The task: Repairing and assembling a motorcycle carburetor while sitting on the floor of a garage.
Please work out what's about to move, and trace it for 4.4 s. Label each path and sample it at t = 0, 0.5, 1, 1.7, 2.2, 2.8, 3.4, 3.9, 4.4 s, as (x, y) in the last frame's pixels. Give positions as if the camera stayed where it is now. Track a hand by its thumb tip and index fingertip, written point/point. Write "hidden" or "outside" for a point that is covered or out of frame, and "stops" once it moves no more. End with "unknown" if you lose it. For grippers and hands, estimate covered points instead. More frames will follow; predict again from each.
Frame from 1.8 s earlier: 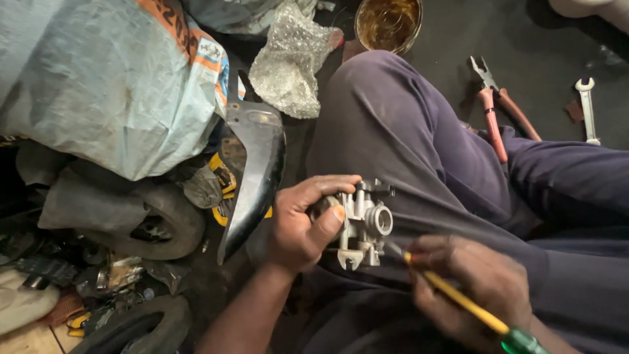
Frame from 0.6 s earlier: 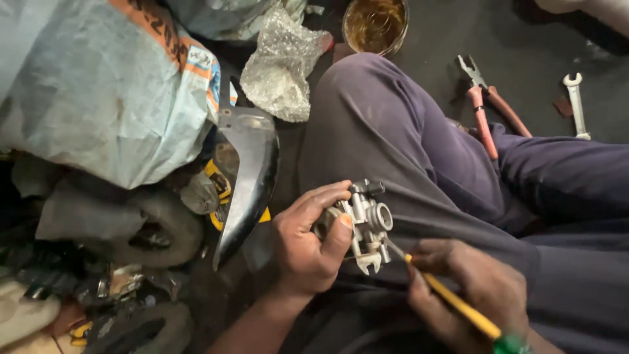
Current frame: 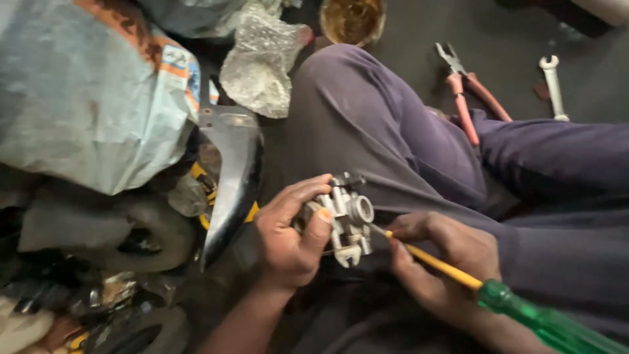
silver metal carburetor: (343, 218) (341, 225) (327, 249) (333, 231) (329, 230) (334, 224) (335, 224) (344, 230) (349, 236)
yellow screwdriver with green handle: (472, 283) (531, 267) (523, 246) (477, 287) (470, 290) (466, 299) (475, 297) (454, 312) (456, 287)
left hand: (329, 212)/(328, 189) (311, 218)/(318, 192) (290, 241)/(301, 209) (310, 224)/(322, 198) (313, 223)/(323, 197) (314, 219)/(323, 193) (313, 218)/(321, 192) (331, 228)/(329, 198) (341, 244)/(335, 211)
right hand: (401, 252)/(406, 237) (438, 230)/(445, 218) (456, 225)/(453, 213) (401, 272)/(399, 258) (398, 273)/(395, 257) (391, 266)/(394, 256) (390, 269)/(398, 259) (388, 271)/(397, 260) (384, 260)/(392, 255)

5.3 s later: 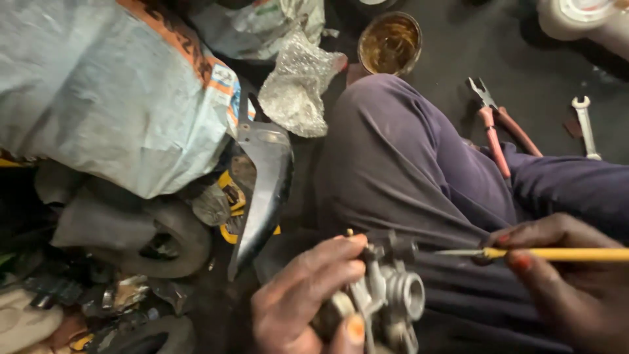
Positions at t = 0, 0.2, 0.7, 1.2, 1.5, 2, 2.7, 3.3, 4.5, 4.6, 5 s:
silver metal carburetor: (383, 293) (377, 279) (367, 254) (360, 247) (351, 238) (351, 245) (344, 244) (331, 296) (351, 259) (344, 254) (345, 250)
yellow screwdriver with green handle: (585, 255) (572, 284) (518, 301) (514, 308) (527, 287) (523, 294) (524, 293) (509, 301) (507, 295) outside (469, 348)
left hand: (356, 298)/(352, 250) (342, 287)/(343, 241) (334, 238)/(353, 219) (332, 231)/(351, 213) (317, 216)/(341, 203) (316, 218)/(340, 209) (311, 225)/(337, 214) (301, 262)/(330, 262) (354, 279)/(332, 241) (349, 277)/(324, 240) (359, 273)/(330, 244)
right hand: (524, 253)/(515, 248) (501, 275)/(501, 264) (430, 293)/(436, 279) (421, 286)/(430, 275) (439, 277)/(449, 269) (441, 283)/(440, 271) (443, 279)/(444, 267) (446, 297)/(431, 276) (459, 301)/(452, 293) (476, 327)/(454, 328) (545, 352)/(515, 346)

